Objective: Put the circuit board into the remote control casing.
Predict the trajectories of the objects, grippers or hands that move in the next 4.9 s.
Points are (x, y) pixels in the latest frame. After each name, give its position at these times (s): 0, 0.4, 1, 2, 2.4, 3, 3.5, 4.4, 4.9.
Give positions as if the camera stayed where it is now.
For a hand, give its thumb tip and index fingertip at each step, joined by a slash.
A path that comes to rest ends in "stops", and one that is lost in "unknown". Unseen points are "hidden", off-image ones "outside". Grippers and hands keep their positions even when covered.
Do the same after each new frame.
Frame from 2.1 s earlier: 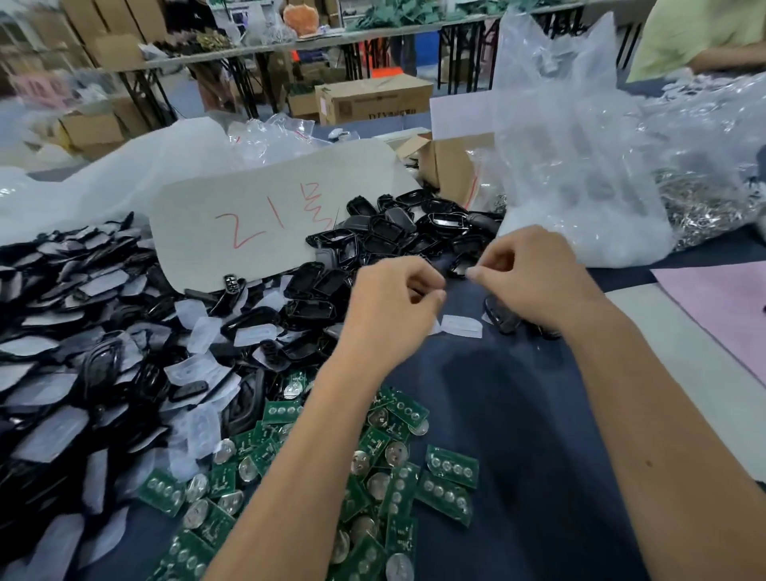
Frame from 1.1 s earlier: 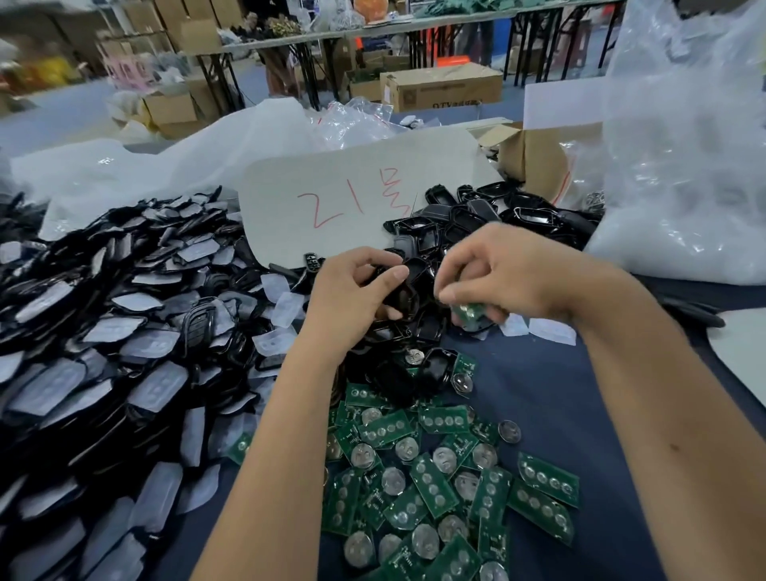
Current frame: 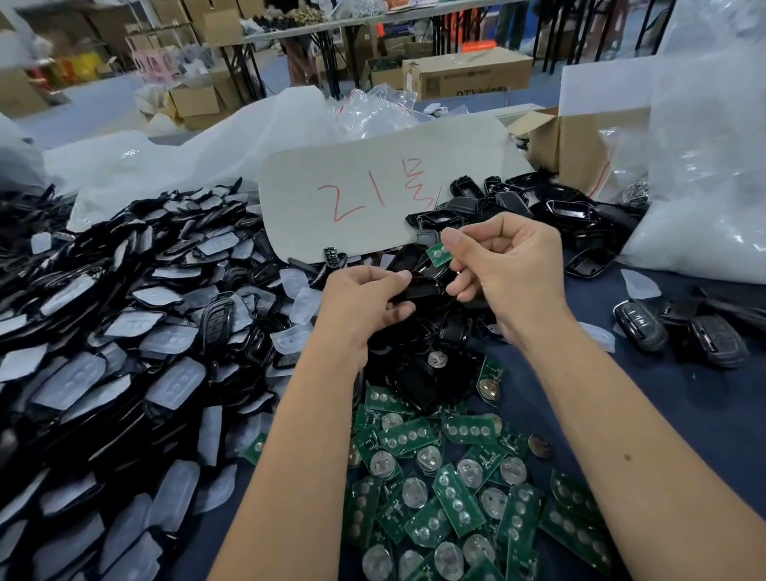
black remote casing shell: (416, 285) (408, 281) (417, 278) (373, 293) (195, 285) (200, 296) (366, 310) (432, 327) (432, 327)
green circuit board: (439, 254) (418, 269) (420, 280) (374, 297) (199, 287) (204, 298) (369, 312) (432, 328) (432, 328)
black remote cover with buttons: hidden hidden hidden hidden hidden (160, 553) (444, 244) (438, 266) (439, 265)
left hand: (407, 278)/(403, 285) (398, 276)/(407, 277) (412, 284)/(408, 280) (367, 299)/(370, 286) (196, 282)/(193, 270) (198, 291)/(198, 280) (367, 281)/(372, 276) (435, 269)/(435, 251) (437, 266)/(432, 257)
right hand: (445, 231)/(458, 240) (430, 255)/(439, 256) (424, 272)/(443, 275) (384, 291)/(395, 297) (228, 411)/(226, 401) (166, 540)/(166, 523) (451, 257)/(449, 268) (453, 259)/(437, 245) (457, 267)/(443, 241)

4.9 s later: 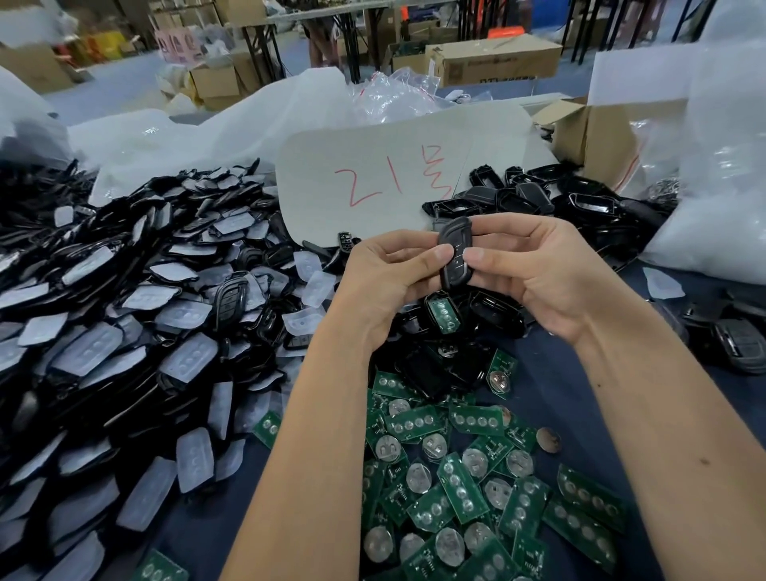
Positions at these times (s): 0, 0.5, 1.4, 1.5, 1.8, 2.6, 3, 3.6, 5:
black remote casing shell: (443, 314) (443, 314) (443, 314) (443, 314) (437, 297) (424, 258) (421, 250) (423, 249) (463, 260)
green circuit board: (443, 314) (443, 314) (443, 314) (443, 314) (437, 297) (424, 258) (421, 251) (423, 250) hidden
black remote cover with buttons: (455, 253) (463, 251) (466, 228) (466, 233) (483, 219) (462, 249) (462, 244) (458, 252) (466, 253)
left hand: (452, 254)/(448, 245) (452, 251)/(453, 267) (462, 258)/(452, 253) (462, 263)/(442, 252) (465, 310)/(418, 307) (419, 263)/(419, 254) (421, 262)/(414, 246) (425, 257)/(411, 247) (450, 278)/(467, 250)
right hand: (473, 255)/(460, 229) (481, 251)/(470, 227) (453, 227)/(463, 218) (474, 214)/(472, 210) (506, 195)/(486, 200) (479, 230)/(458, 226) (482, 230)/(459, 224) (475, 237)/(456, 235) (469, 266)/(462, 229)

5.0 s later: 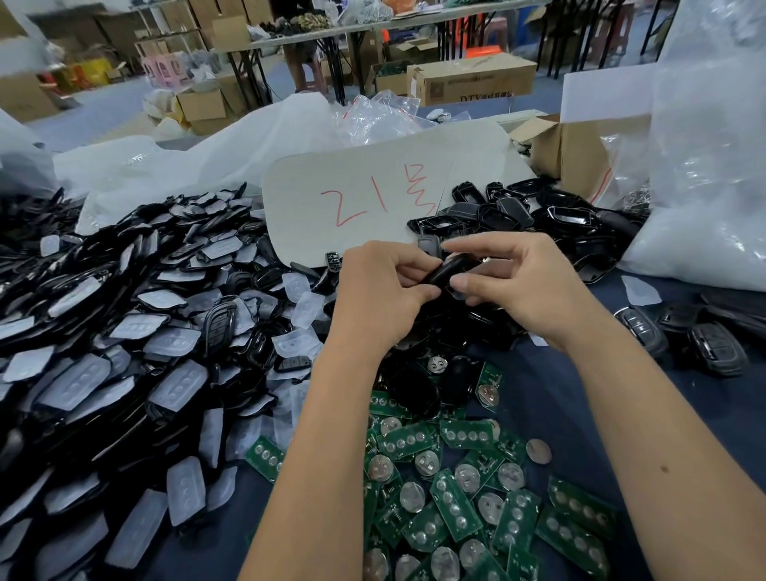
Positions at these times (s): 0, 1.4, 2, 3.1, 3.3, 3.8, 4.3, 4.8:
black remote casing shell: (446, 277) (421, 256) (427, 256) (613, 328) stops
black remote cover with buttons: (450, 270) (420, 251) (427, 251) (612, 324) stops
black remote casing shell: hidden hidden hidden (472, 311) (454, 303) (403, 274) (410, 283) (406, 289)
green circuit board: (488, 386) (488, 386) (488, 386) (488, 386) (488, 386) (478, 391) (464, 279) (431, 280)
left hand: (436, 295)/(451, 267) (424, 265)/(421, 255) (428, 269)/(425, 261) (498, 333)/(489, 310) (477, 310)/(459, 303) (396, 258)/(406, 261) (387, 283)/(396, 276) (398, 292)/(397, 288)
right hand: (454, 282)/(444, 247) (449, 238)/(453, 278) (445, 244)/(458, 279) (551, 286)/(563, 296) (496, 364)/(519, 364) (460, 385)/(485, 366) (433, 245)/(452, 279) (434, 278)/(430, 263)

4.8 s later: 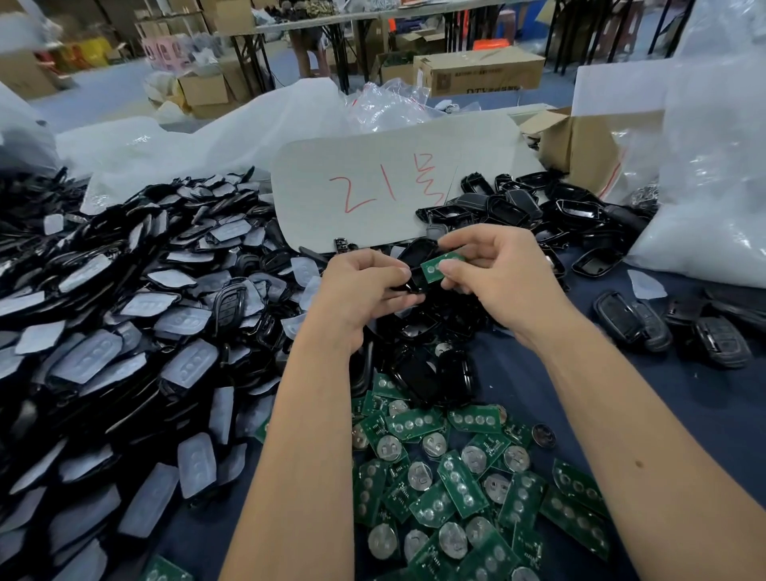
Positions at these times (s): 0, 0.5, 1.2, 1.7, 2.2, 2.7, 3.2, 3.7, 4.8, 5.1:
black remote casing shell: (415, 276) (420, 275) (428, 259) (373, 267) (169, 290) (169, 272) (280, 272) (430, 311) stops
green circuit board: (440, 267) (434, 271) (434, 257) (373, 267) (173, 291) (173, 270) (283, 274) (430, 313) stops
black remote cover with buttons: (188, 365) (188, 365) (188, 365) (188, 365) (252, 322) (319, 276) (392, 227) (460, 249) (458, 254) (458, 243)
left hand: (407, 278)/(406, 275) (421, 276)/(412, 273) (427, 275)/(409, 264) (370, 283)/(354, 260) (167, 274)/(170, 260) (168, 254)/(166, 240) (275, 259)/(259, 249) (433, 292)/(434, 274) (443, 261)/(447, 259) (448, 252)/(446, 247)
right hand: (443, 266)/(440, 250) (434, 265)/(447, 259) (430, 253)/(450, 250) (381, 264)/(385, 264) (213, 356)/(174, 333) (209, 357)/(199, 367) (389, 238)/(385, 235) (455, 258)/(462, 250) (469, 250)/(474, 239) (473, 242)/(477, 230)

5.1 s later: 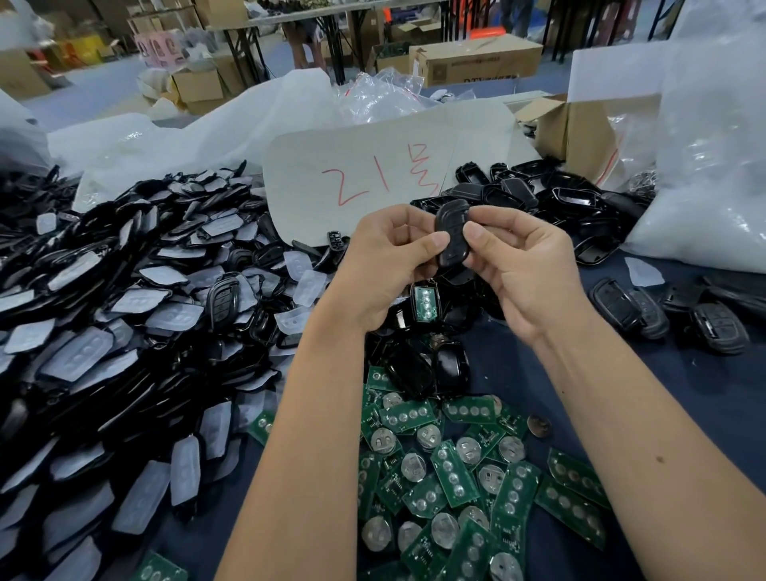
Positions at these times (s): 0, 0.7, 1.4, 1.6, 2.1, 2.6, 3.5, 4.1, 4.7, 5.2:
black remote casing shell: (425, 303) (425, 303) (408, 271) (401, 255) (409, 251) (437, 244) (445, 261) (443, 263) (447, 259) (451, 267)
green circuit board: (425, 303) (425, 303) (409, 277) (402, 259) (411, 252) (437, 241) hidden hidden hidden hidden
black remote cover with buttons: (451, 232) (481, 225) (466, 228) (448, 247) (447, 251) (454, 248) (451, 256) (446, 256) (449, 255) (452, 263)
left hand: (441, 242)/(439, 237) (443, 286)/(414, 265) (415, 256)/(396, 259) (401, 244)/(387, 253) (413, 261)/(399, 253) (439, 256)/(433, 257) (443, 280)/(454, 257) (436, 274)/(434, 255) (426, 279)/(428, 260) (439, 287)/(428, 242)
right hand: (467, 232)/(471, 219) (490, 208)/(482, 206) (485, 217)/(464, 205) (466, 233)/(446, 224) (463, 238)/(443, 233) (458, 236)/(454, 233) (448, 242)/(450, 225) (459, 247)/(451, 238) (446, 271)/(447, 249) (439, 277)/(438, 265)

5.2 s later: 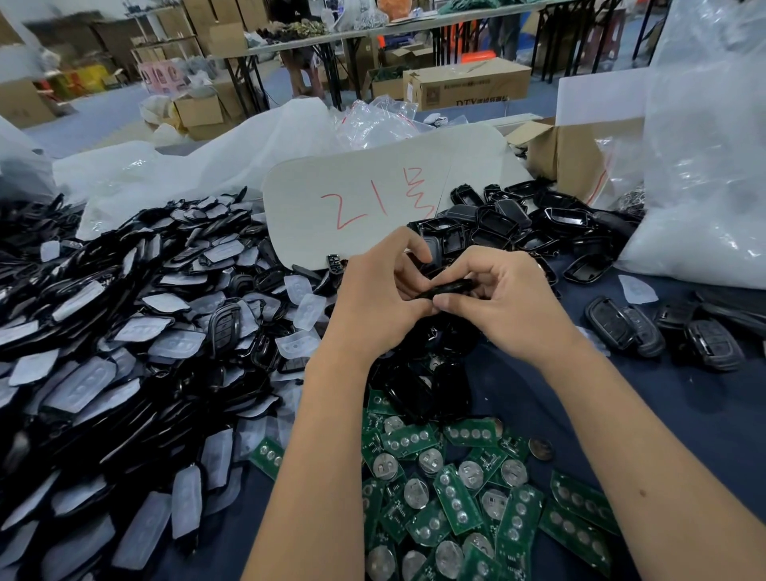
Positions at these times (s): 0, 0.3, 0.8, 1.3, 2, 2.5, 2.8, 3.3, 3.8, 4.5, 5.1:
black remote casing shell: (448, 291) (448, 291) (419, 266) (431, 274) (546, 276) (562, 282) (572, 286) (587, 291) stops
black remote cover with buttons: (449, 286) (451, 286) (419, 261) (431, 269) (546, 272) (562, 278) (572, 282) (587, 288) stops
black remote casing shell: hidden hidden hidden hidden hidden hidden (411, 264) (378, 286) (397, 298) (421, 289) (421, 285)
green circuit board: (470, 434) (470, 434) (470, 434) (470, 434) (470, 434) (470, 434) (470, 434) (462, 424) (430, 293) (440, 278) (432, 279)
left hand: (437, 309)/(425, 266) (438, 316)/(429, 277) (431, 285)/(420, 265) (443, 293)/(434, 272) (510, 293)/(486, 288) (498, 316)/(491, 313) (430, 257)/(422, 267) (373, 255)/(373, 262) (384, 296)/(376, 274) (402, 292)/(423, 281) (410, 286)/(419, 276)
right hand: (437, 300)/(435, 288) (439, 290)/(435, 290) (448, 251)/(450, 289) (449, 256)/(452, 285) (530, 248)/(524, 267) (562, 239)/(562, 250) (482, 353)/(502, 358) (452, 433)/(470, 413) (422, 300)/(424, 292) (432, 257)/(454, 263) (427, 269)/(445, 268)

